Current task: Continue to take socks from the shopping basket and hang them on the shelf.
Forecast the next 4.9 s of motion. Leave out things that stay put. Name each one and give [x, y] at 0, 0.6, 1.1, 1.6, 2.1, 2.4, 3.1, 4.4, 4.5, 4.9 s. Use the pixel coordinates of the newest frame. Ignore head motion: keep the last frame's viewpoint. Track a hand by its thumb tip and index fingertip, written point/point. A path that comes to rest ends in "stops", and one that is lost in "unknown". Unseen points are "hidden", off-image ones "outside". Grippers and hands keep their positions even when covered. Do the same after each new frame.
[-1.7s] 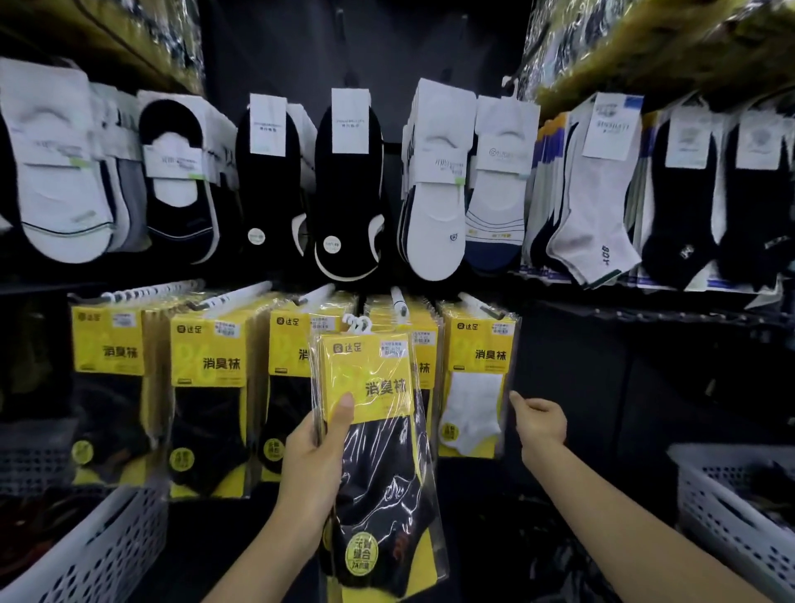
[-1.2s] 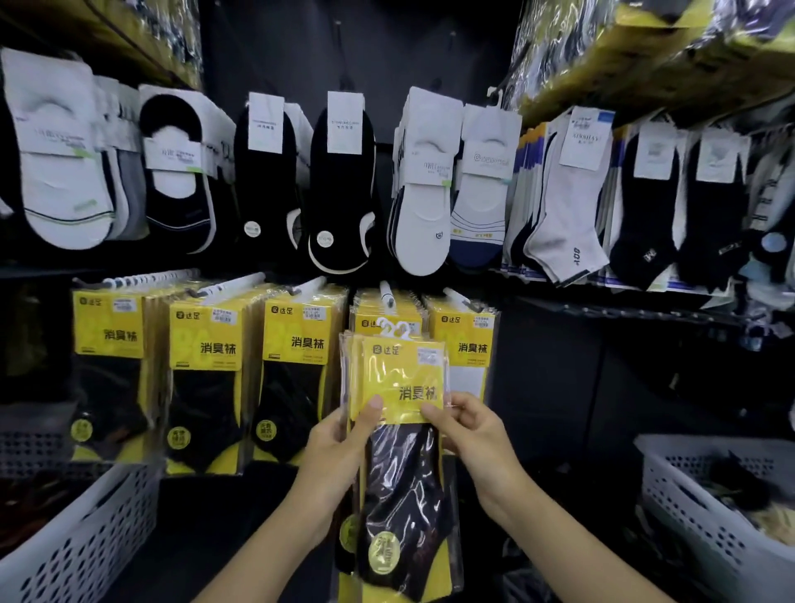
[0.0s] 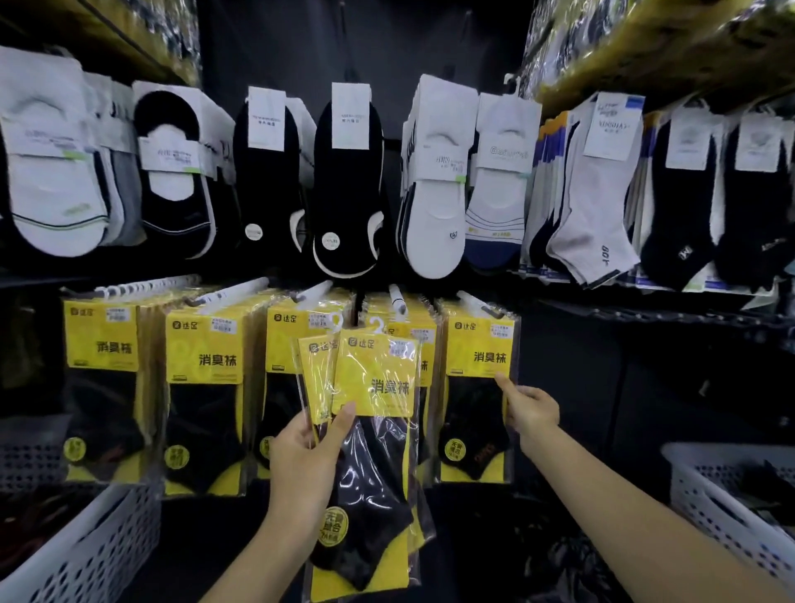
yellow pack of black socks: [369, 463] [412, 492] [518, 438] [478, 407] [483, 397] [492, 336] hidden hidden hidden hidden
yellow pack of black socks with red logo: [319, 392] [367, 427] [378, 440] [378, 440] [396, 451] [462, 462] [492, 417] [473, 373] stops
left hand: [346, 404]/[339, 417] [396, 429]/[391, 418] [354, 384]/[365, 375] [355, 385]/[365, 377] [381, 399]/[394, 395] [451, 408]/[462, 402] [467, 391]/[446, 368] outside outside outside
right hand: [493, 373]/[504, 390] [442, 417]/[434, 417] [549, 381]/[540, 375] [502, 361]/[496, 362] [509, 381]/[502, 387] [498, 396]/[487, 391] [508, 355]/[507, 357] outside outside outside

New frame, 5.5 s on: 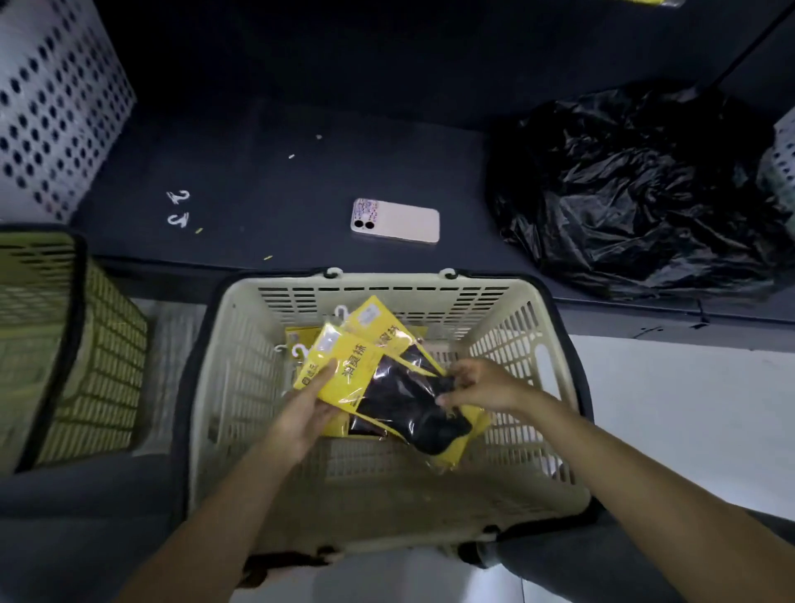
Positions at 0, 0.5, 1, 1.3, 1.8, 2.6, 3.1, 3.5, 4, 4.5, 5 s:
yellow pack of black socks with red logo: [391, 395] [363, 411] [386, 391] [453, 320] outside outside outside hidden hidden hidden hidden
yellow pack of black socks: [407, 354] [367, 377] [377, 346] [536, 274] hidden hidden hidden hidden hidden hidden hidden
yellow pack of black socks with red logo: [342, 423] [333, 417] [323, 410] [339, 225] outside outside outside outside outside outside outside
left hand: [338, 365]/[345, 366] [326, 407]/[317, 415] [366, 377]/[368, 396] [423, 309]/[423, 307] unknown
right hand: [436, 405]/[441, 381] [404, 408]/[410, 387] [430, 382]/[435, 369] [533, 352]/[520, 325] outside outside outside unknown

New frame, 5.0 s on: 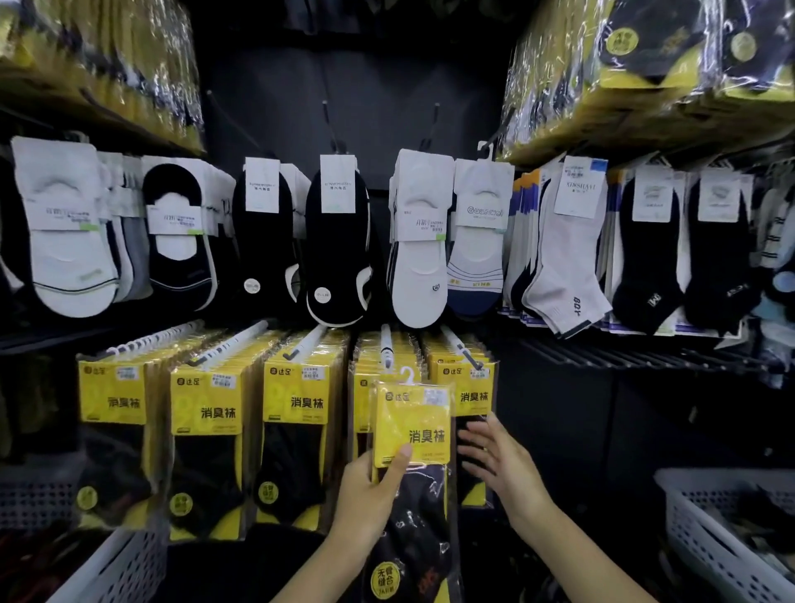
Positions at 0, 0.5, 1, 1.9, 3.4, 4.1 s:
yellow pack of black socks with red logo: [411, 495] [501, 489] [472, 447] [473, 415] stops
yellow pack of white socks: outside outside outside outside outside [419, 561]
yellow pack of black socks: hidden hidden hidden outside outside [360, 502]
left hand: [410, 442]/[412, 443] [478, 454]/[456, 433] [450, 456]/[430, 445] outside outside [404, 534]/[390, 501]
right hand: [482, 419]/[463, 427] [526, 420]/[526, 418] [492, 408]/[502, 405] outside outside [443, 511]/[448, 490]

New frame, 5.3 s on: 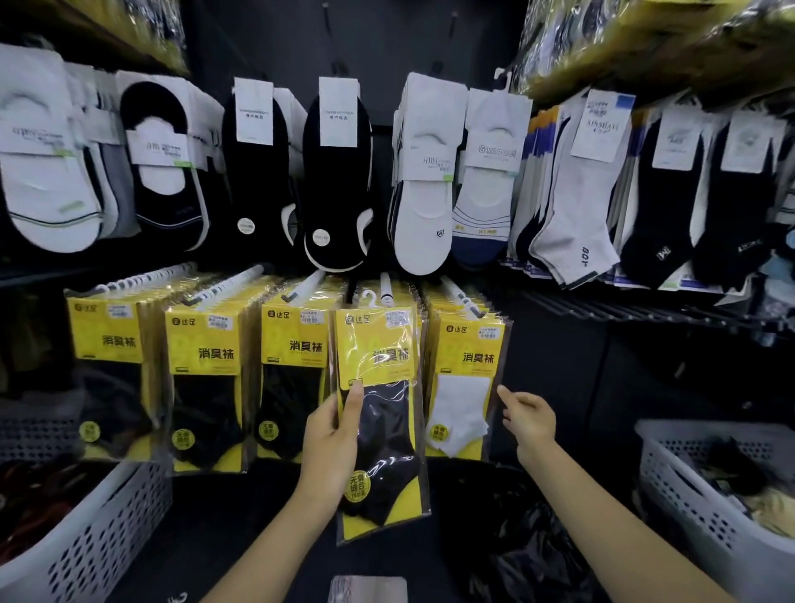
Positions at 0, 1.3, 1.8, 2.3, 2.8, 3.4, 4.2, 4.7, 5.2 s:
yellow pack of black socks: [380, 420] [465, 388] [461, 392] [467, 403] [469, 390] stops
left hand: [357, 383]/[343, 426] [465, 355]/[425, 323] [464, 323]/[423, 307] [464, 331]/[427, 309] [421, 352]/[408, 323] [379, 342]/[350, 309] [337, 378]/[321, 339] [285, 325]/[260, 303] [287, 364]/[271, 341]
right hand: [497, 387]/[500, 399] [469, 345]/[492, 321] [465, 336]/[469, 315] [466, 345]/[472, 320] [478, 361]/[485, 346] [401, 335]/[419, 316] [406, 366]/[428, 338] [307, 325]/[336, 303] [318, 374]/[339, 370]

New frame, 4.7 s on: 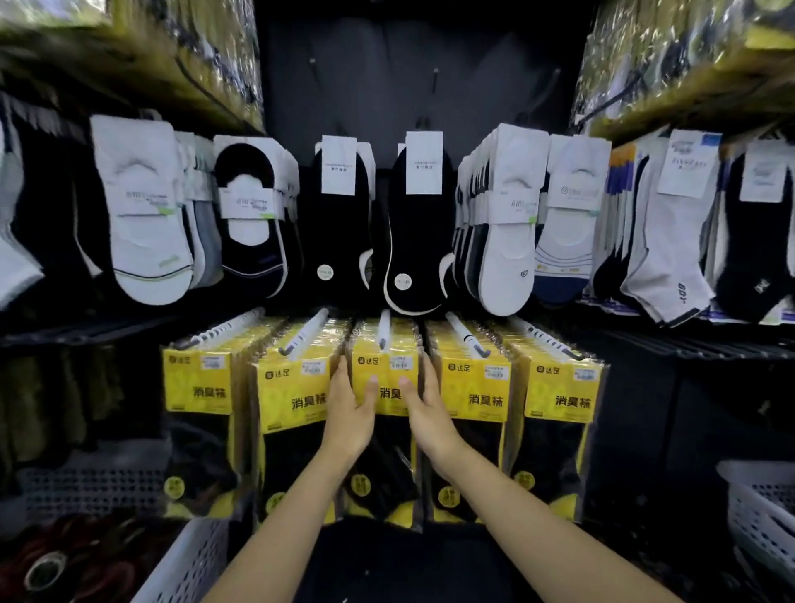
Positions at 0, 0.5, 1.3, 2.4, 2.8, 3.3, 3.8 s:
left hand: [376, 373]/[345, 350] [372, 413]/[350, 388] [271, 383]/[243, 359] [287, 420]/[266, 409] [190, 414]/[173, 391] [182, 380]/[175, 361] [172, 457]/[165, 445]
right hand: [400, 373]/[422, 347] [402, 423]/[416, 417] [351, 399]/[361, 371] [321, 457]/[337, 450] [293, 425]/[310, 389] [206, 396]/[249, 368] [221, 481]/[250, 462]

